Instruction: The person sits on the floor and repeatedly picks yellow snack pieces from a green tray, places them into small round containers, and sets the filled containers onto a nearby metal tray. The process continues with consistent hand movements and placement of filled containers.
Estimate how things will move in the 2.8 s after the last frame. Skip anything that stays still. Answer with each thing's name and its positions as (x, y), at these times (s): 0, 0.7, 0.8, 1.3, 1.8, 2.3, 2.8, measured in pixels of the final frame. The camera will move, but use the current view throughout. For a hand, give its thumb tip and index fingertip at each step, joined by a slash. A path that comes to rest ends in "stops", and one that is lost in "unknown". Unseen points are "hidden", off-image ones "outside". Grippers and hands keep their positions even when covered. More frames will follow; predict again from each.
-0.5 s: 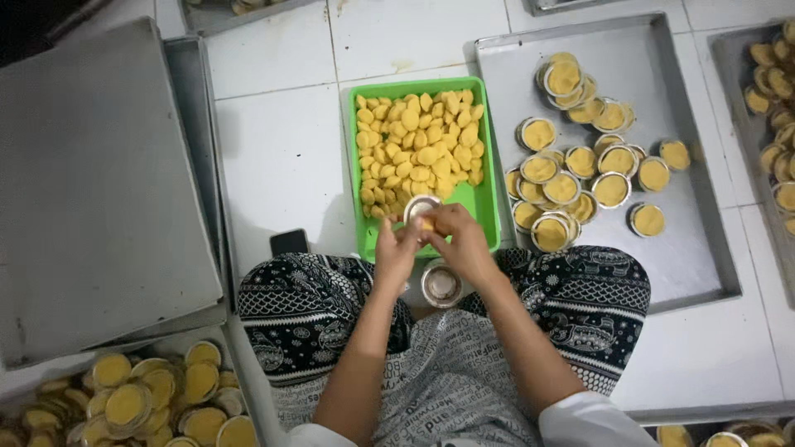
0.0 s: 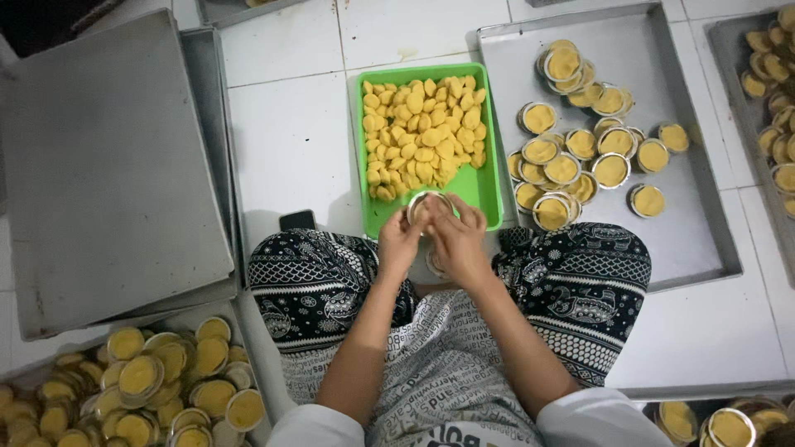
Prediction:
small round metal tart mold: (429, 209) (440, 233) (448, 237) (455, 230) (537, 153) (548, 139) (548, 139)
yellow dough piece: (435, 212) (442, 234) (445, 238) (452, 229) (536, 151) (548, 139) (548, 139)
left hand: (425, 211)/(424, 213) (442, 228)/(441, 215) (434, 224)/(444, 215) (450, 226)/(445, 205) (456, 230)/(460, 220) (437, 240)/(438, 234) (438, 249)/(430, 246)
right hand: (428, 226)/(425, 213) (452, 225)/(439, 230) (451, 227)/(443, 230) (460, 210)/(449, 219) (538, 153)/(542, 156) (422, 144)/(421, 134) (438, 167)/(453, 157)

